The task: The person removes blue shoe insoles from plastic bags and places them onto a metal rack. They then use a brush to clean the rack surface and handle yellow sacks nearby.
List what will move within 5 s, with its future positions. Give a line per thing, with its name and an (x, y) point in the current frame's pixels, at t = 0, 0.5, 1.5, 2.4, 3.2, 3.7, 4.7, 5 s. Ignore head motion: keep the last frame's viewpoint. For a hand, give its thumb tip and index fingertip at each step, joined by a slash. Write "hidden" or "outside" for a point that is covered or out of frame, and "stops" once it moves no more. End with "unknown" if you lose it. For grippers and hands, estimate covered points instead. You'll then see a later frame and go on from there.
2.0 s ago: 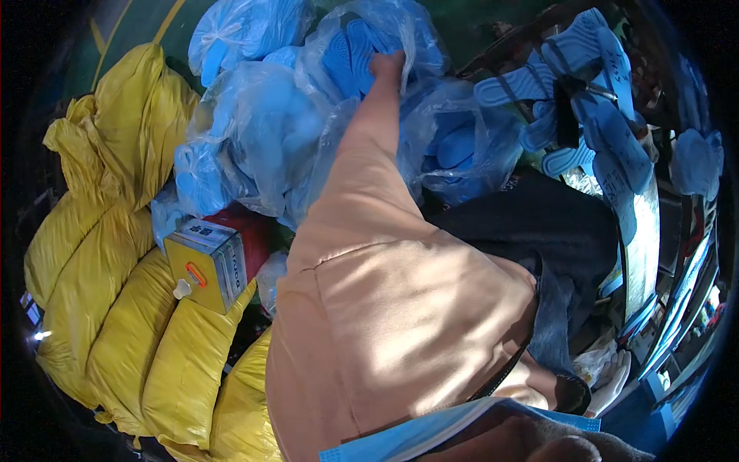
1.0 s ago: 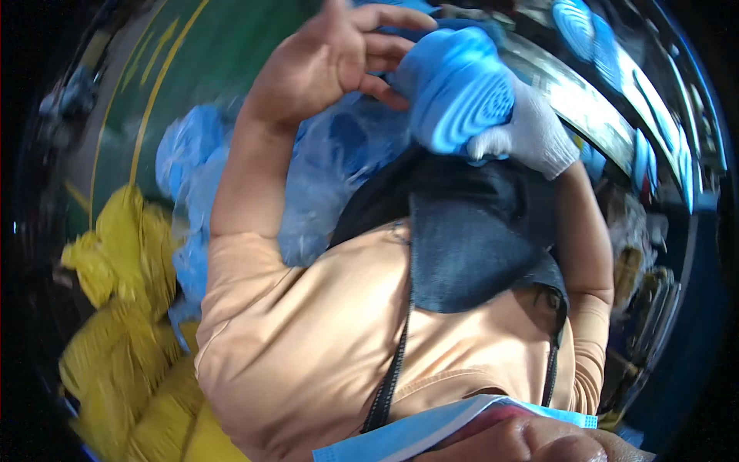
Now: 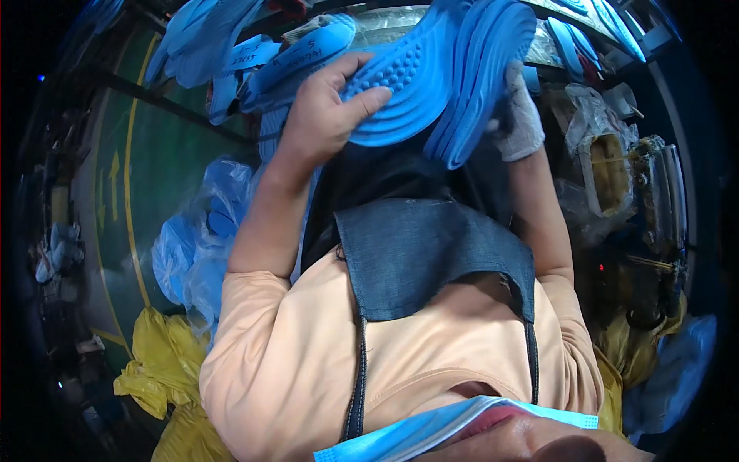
stack of blue insoles: (473, 81) (445, 80) (475, 92) (427, 38) (427, 38) (427, 38) (427, 38) (459, 44)
stack of blue insoles: hidden hidden hidden hidden hidden (237, 172) (222, 155) (465, 66)
clear plastic bag of insoles: (194, 211) (194, 211) (194, 211) (194, 211) (222, 206) (235, 203) hidden hidden
left hand: (389, 95)/(388, 68) (466, 46)/(466, 32) (292, 37)/(306, 28) (220, 217)/(215, 220) (248, 174)/(245, 178) (250, 167)/(248, 169) (220, 201)/(228, 157) (462, 98)/(453, 54)
right hand: (514, 65)/(479, 65) (458, 127)/(455, 60) (505, 61)/(488, 64) (513, 20)/(511, 13) (552, 66)/(555, 60) (574, 78)/(576, 75) (407, 103)/(394, 76) (482, 70)/(474, 57)

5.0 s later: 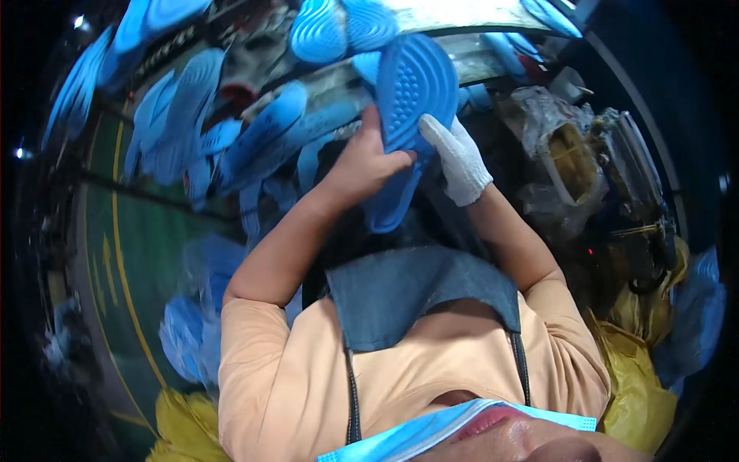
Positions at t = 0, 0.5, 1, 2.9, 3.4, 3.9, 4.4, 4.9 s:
stack of blue insoles: (404, 87) (445, 85) (442, 67) stops
stack of blue insoles: (410, 115) (400, 110) (398, 92) (394, 78) stops
blue insole: (369, 23) (369, 23) (369, 23) (529, 10) (517, 10) (553, 1) (553, 1) hidden
blue insole: hidden hidden hidden hidden hidden (451, 94) (475, 122) (586, 194)
left hand: (413, 149)/(397, 106) (413, 88)/(372, 69) (381, 76)/(375, 77) (456, 94)/(426, 67) (459, 96)/(434, 69) (450, 89)/(469, 67) (474, 126)/(489, 91) (583, 204)/(612, 165)
right hand: (424, 118)/(417, 103) (443, 57)/(450, 61) (484, 90)/(490, 78) outside/(543, 3) (496, 9)/(509, 1) (588, 33)/(587, 29) (552, 47)/(550, 43) (666, 111)/(665, 90)

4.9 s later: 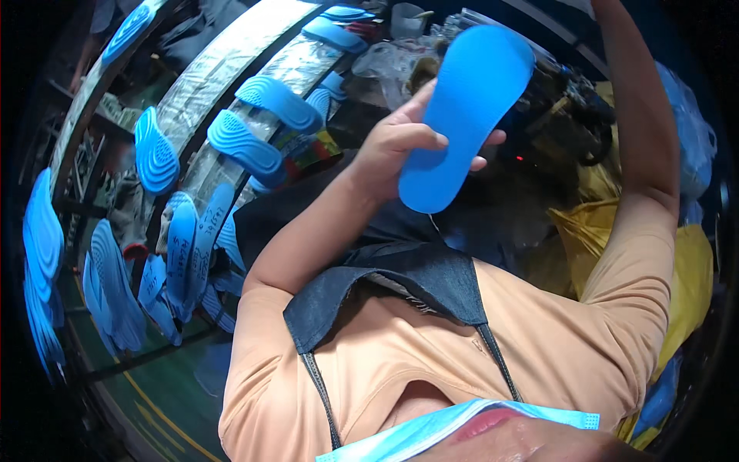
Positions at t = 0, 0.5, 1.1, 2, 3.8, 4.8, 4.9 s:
blue insole: (465, 118) (491, 76) outside (288, 10) (251, 39) stops
blue insole: hidden hidden hidden hidden (494, 31) (299, 8) (286, 12)
left hand: (448, 145)/(467, 76) (392, 108)/(386, 99) (270, 135)/(230, 135) (270, 140)/(231, 137) (314, 100)/(277, 93) (322, 101)/(289, 89) (310, 106)/(280, 95)
right hand: outside (516, 24)/(505, 20) outside (312, 14)/outside (499, 15)/(497, 16) (260, 1)/(257, 5) (264, 2)/(261, 0)

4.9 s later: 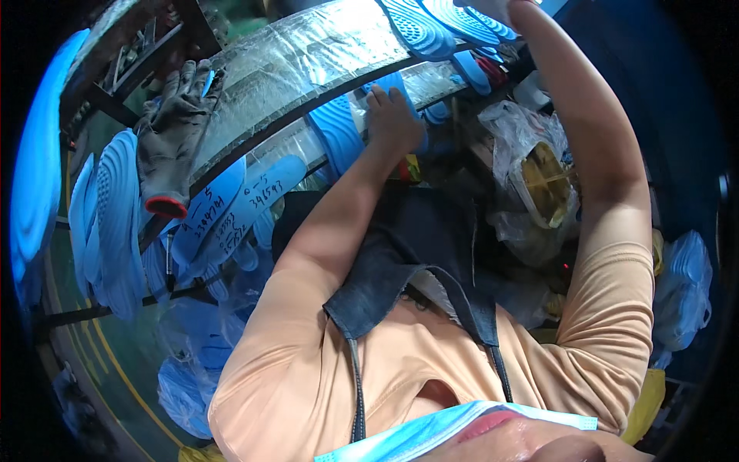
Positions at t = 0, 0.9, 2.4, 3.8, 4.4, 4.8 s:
blue insole: hidden (588, 232) (374, 42) (374, 30) stops
blue insole: hidden hidden hidden (557, 233) (584, 182) (622, 122)
left hand: (414, 119)/(390, 89) (573, 225)/(579, 212) (361, 132)/(338, 100) (576, 228)/(592, 226) (412, 115)/(388, 89) (420, 122)/(400, 94)
right hand: outside (650, 176)/(647, 159) (391, 12)/(384, 12) (660, 181)/(662, 151) (609, 160)/(601, 154) (632, 105)/(624, 98)

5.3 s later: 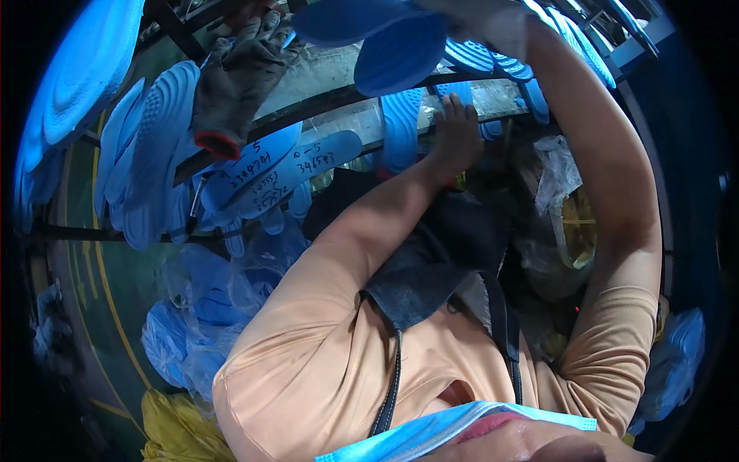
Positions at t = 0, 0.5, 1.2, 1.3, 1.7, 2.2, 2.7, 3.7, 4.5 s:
blue insole: hidden hidden (512, 152) (554, 191) (591, 254) (624, 233) (678, 180) (675, 61) (638, 38)
left hand: (482, 138)/(468, 105) (474, 133)/(465, 103) (516, 173)/(539, 134) (556, 225)/(585, 177) (598, 276)/(608, 271) (463, 141)/(449, 116) (411, 122)/(387, 94) (405, 117)/(398, 114) (421, 120)/(410, 128)
right hand: (428, 15)/(421, 5) (429, 12)/(430, 7) (667, 170)/(661, 151) (686, 205)/(682, 187) (683, 248)/(682, 233) (648, 222)/(642, 215) (699, 183)/(692, 177) unknown

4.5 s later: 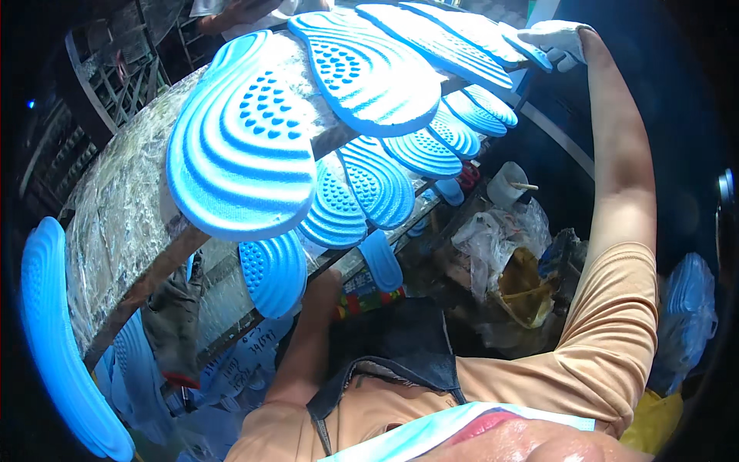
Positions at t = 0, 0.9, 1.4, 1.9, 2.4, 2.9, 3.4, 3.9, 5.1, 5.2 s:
blue insole: (525, 49) (506, 29) hidden hidden hidden hidden hidden hidden hidden hidden
blue insole: hidden hidden (417, 321) (542, 308) (579, 276) (596, 116) (513, 28) (523, 38) hidden hidden
left hand: (337, 268)/(332, 275) (328, 266)/(311, 243) (415, 321)/(442, 290) (545, 307)/(552, 312) (399, 257)/(376, 235) (393, 255)/(367, 228) (398, 259)/(370, 230) (392, 261)/(365, 232) (540, 368)/(559, 321) (551, 349)/(564, 320)
right hand: (523, 38)/(534, 38) (547, 46)/(552, 48) (624, 154)/(626, 133) (641, 249)/(642, 227) (604, 255)/(596, 243) (628, 114)/(613, 101) (536, 35)/(535, 28) (520, 35)/(522, 29) (642, 239)/(645, 207) (637, 250)/(638, 218)

